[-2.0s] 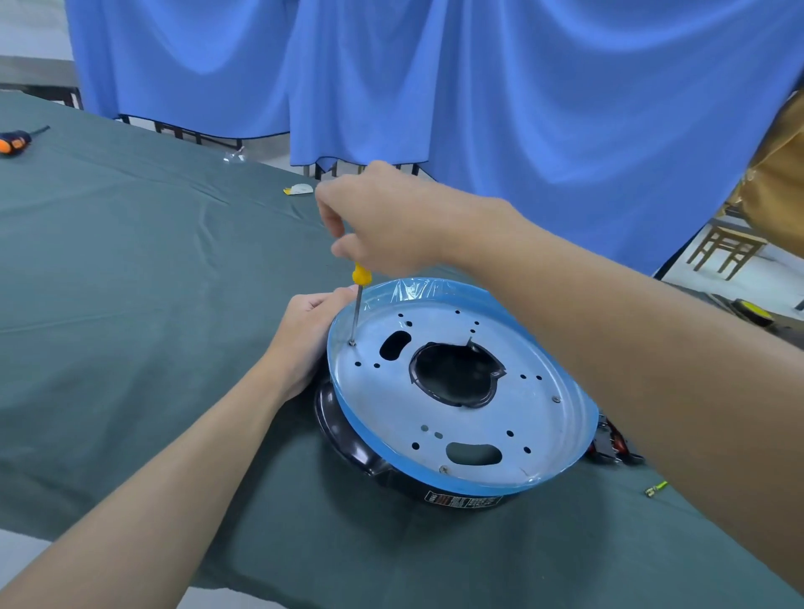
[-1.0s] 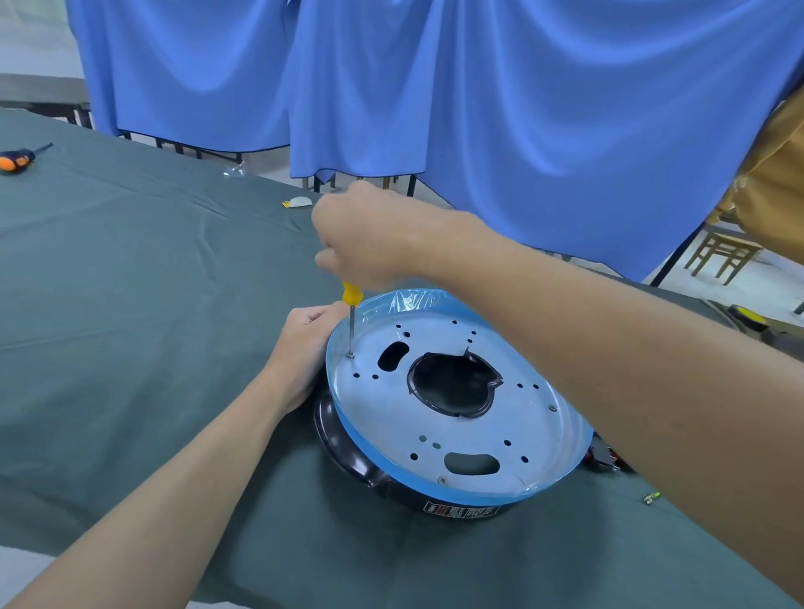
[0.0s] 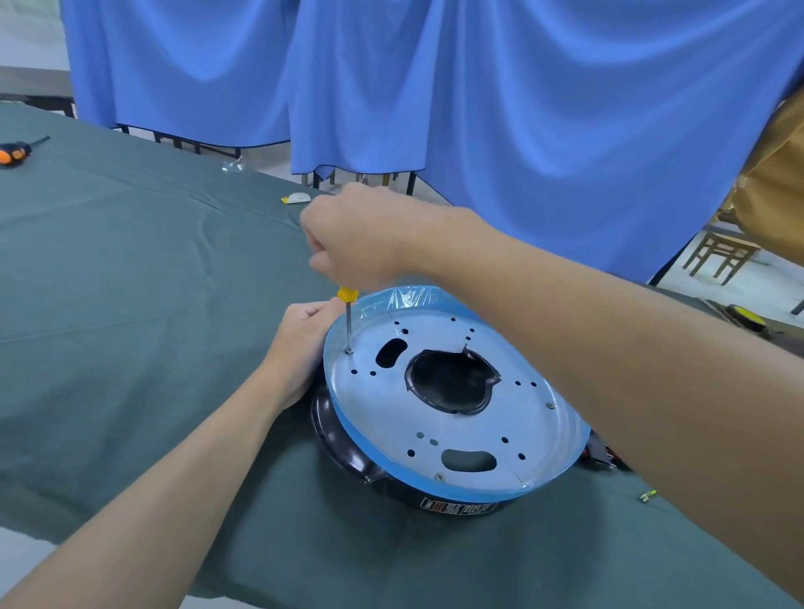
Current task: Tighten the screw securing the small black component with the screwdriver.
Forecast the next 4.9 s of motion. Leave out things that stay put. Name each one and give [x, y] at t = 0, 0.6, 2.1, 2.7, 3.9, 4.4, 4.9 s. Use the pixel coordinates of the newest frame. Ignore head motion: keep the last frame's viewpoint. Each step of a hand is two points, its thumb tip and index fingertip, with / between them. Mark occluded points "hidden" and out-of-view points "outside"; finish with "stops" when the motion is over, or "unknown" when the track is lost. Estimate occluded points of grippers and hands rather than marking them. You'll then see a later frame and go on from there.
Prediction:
yellow-handled screwdriver: [348, 296] [349, 290] [350, 295] [352, 294] [360, 289] [347, 281] [354, 280]
left hand: [355, 299]/[316, 331] [358, 300]/[330, 341] [356, 300]/[318, 335] [355, 301]/[327, 341] [377, 310]/[371, 299] [359, 308]/[367, 311] [369, 317]/[366, 318]
right hand: [321, 254]/[331, 245] [343, 273]/[342, 262] [311, 263]/[330, 239] [321, 265]/[330, 237] [328, 235]/[374, 239] [321, 257]/[334, 249] [320, 254]/[350, 246]

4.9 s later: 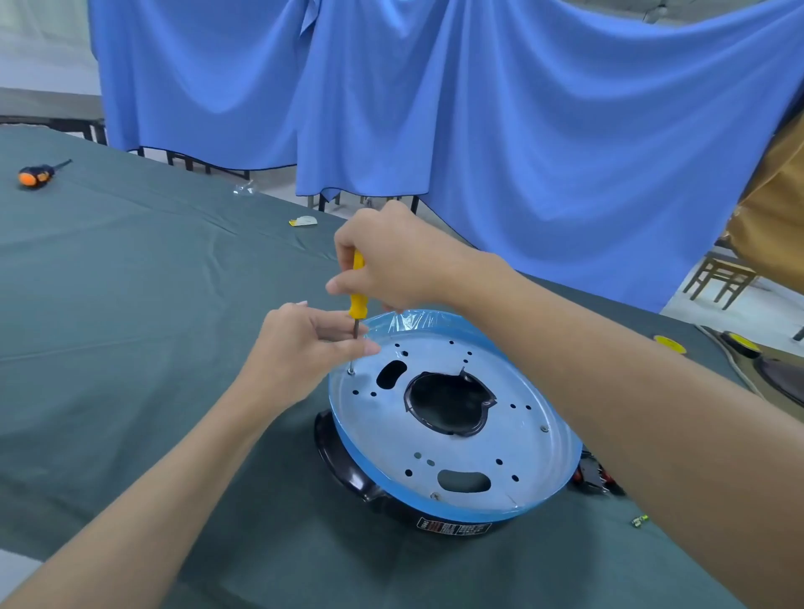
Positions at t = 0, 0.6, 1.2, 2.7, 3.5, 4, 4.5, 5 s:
right hand: [328, 281]/[356, 274] [341, 283]/[346, 278] [325, 282]/[360, 273] [336, 285]/[366, 276] [335, 279]/[353, 268] [350, 279]/[357, 268] [333, 275]/[365, 270] [335, 270]/[368, 265]

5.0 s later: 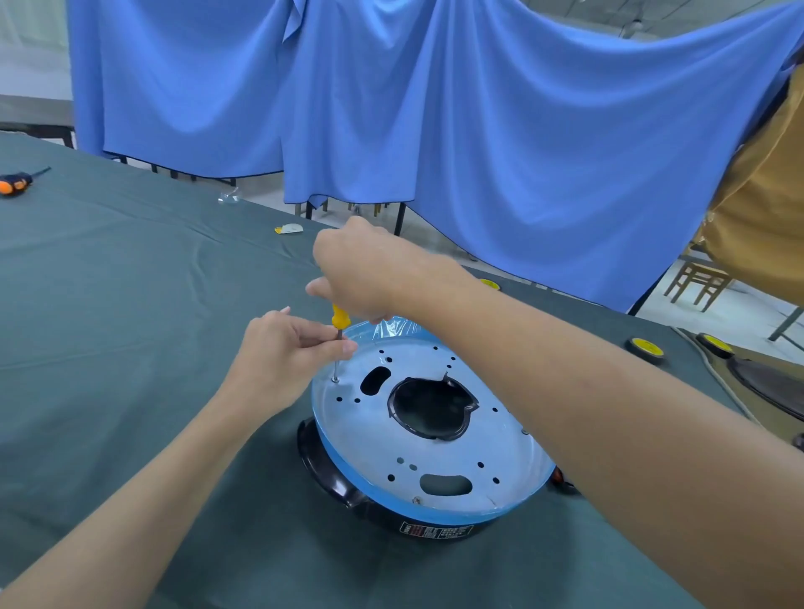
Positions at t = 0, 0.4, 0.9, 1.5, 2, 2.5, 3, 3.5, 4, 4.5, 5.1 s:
right hand: [317, 278]/[349, 274] [324, 278]/[358, 279] [316, 274]/[348, 273] [336, 289]/[335, 290] [324, 294]/[343, 287] [323, 283]/[351, 282] [319, 285]/[360, 289] [323, 305]/[347, 300] [339, 308]/[334, 302] [328, 285]/[350, 282] [320, 288]/[358, 291]

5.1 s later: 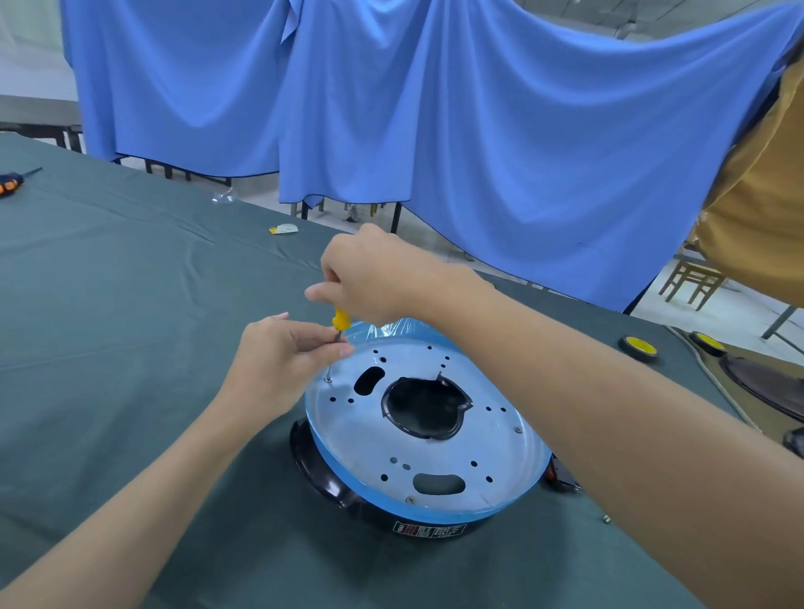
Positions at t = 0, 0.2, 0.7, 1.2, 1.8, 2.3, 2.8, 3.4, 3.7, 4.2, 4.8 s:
left hand: [345, 340]/[347, 335] [339, 332]/[345, 342] [347, 340]/[353, 344] [342, 338]/[344, 344] [342, 334]/[351, 340] [344, 338]/[348, 347] [346, 344]/[348, 359] [355, 325]/[361, 319] [346, 317]/[361, 320] [365, 324]/[366, 325] [358, 322]/[352, 317]
right hand: [313, 288]/[351, 290] [332, 291]/[333, 295] [325, 286]/[343, 291] [320, 282]/[353, 288] [334, 288]/[328, 294] [313, 295]/[343, 284] [313, 301]/[335, 289] [323, 271]/[349, 276] [322, 287]/[335, 282] [326, 279]/[340, 277] [320, 281]/[356, 283]

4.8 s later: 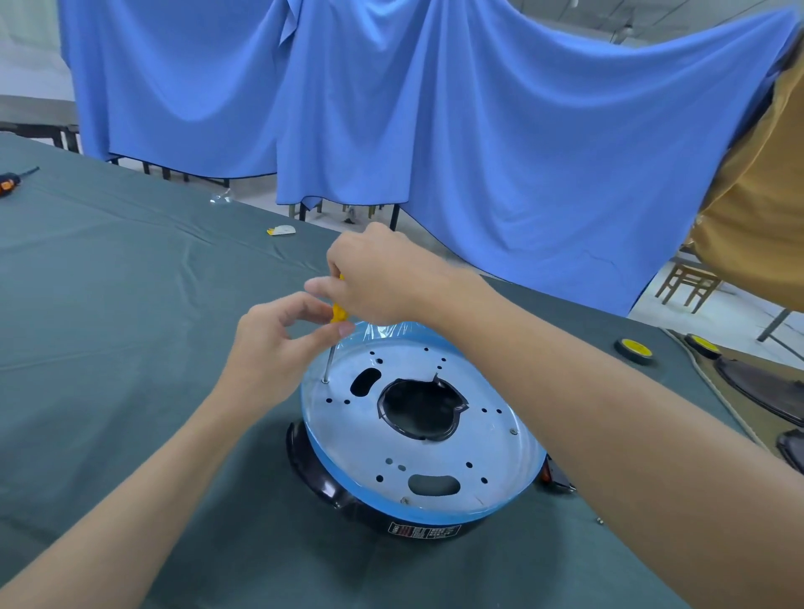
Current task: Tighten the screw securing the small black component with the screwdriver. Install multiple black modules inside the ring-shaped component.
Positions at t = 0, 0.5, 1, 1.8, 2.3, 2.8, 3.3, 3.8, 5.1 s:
yellow-handled screwdriver: [339, 314] [340, 318] [342, 318] [340, 318] [339, 317] [353, 332] [410, 345] [396, 362] [528, 357]
black ring housing with blue-rimmed metal plate: [420, 429] [420, 429] [420, 429] [420, 429] [420, 429] [420, 429] [418, 426] [418, 426] [423, 317]
left hand: [355, 324]/[349, 318] [350, 323]/[361, 317] [364, 332]/[356, 320] [358, 331]/[348, 322] [346, 329]/[354, 324] [353, 335]/[362, 320] [339, 369]/[311, 397] [317, 382]/[304, 380] [348, 256]/[343, 239]
right hand: [317, 282]/[352, 285] [333, 296]/[328, 291] [324, 287]/[328, 277] [314, 284]/[349, 287] [325, 296]/[334, 292] [332, 317]/[357, 308] [402, 349]/[420, 377] [382, 358]/[396, 382] [510, 334]/[507, 340]

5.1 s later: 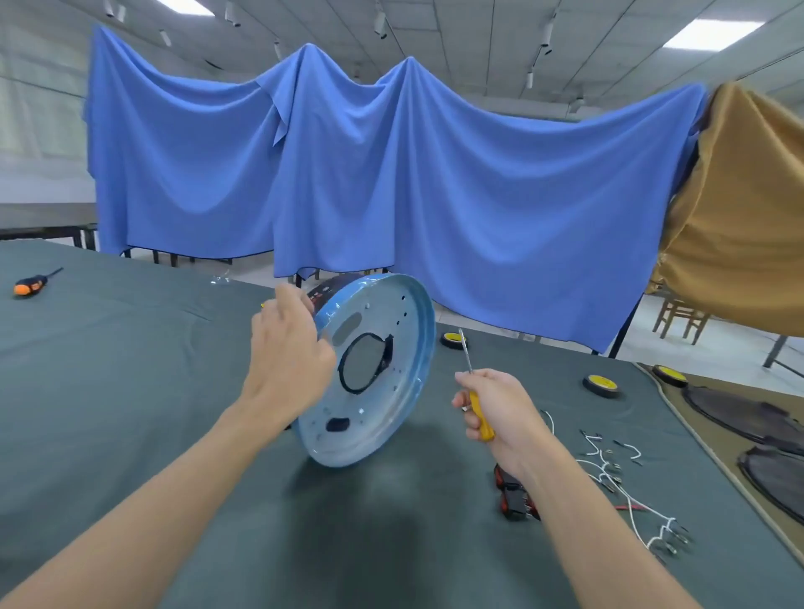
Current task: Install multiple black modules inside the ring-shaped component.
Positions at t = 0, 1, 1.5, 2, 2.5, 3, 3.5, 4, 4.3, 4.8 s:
yellow-handled screwdriver: [474, 396] [469, 429] [457, 412] [445, 423] [489, 393] [465, 403] [455, 385] [444, 393] [441, 395] [450, 390]
black ring housing with blue-rimmed metal plate: [364, 368] [359, 417] [356, 417] [363, 415] [346, 412] [344, 402] stops
small metal nut: hidden [464, 407] [464, 407] [464, 407] [464, 407] [444, 396] [424, 384] [414, 384] [414, 388] [415, 394]
left hand: [312, 325]/[305, 313] [393, 478]/[371, 433] [370, 437]/[358, 427] [321, 389]/[325, 385] [425, 438]/[409, 426] [402, 409]/[391, 392] stops
right hand: [456, 377]/[455, 383] [449, 409]/[463, 445] [423, 401]/[432, 402] [410, 410]/[425, 416] [475, 383]/[474, 409] [473, 409]/[470, 410] [428, 378]/[426, 377] [419, 384]/[414, 383] [419, 386]/[413, 383] [438, 385]/[417, 379]

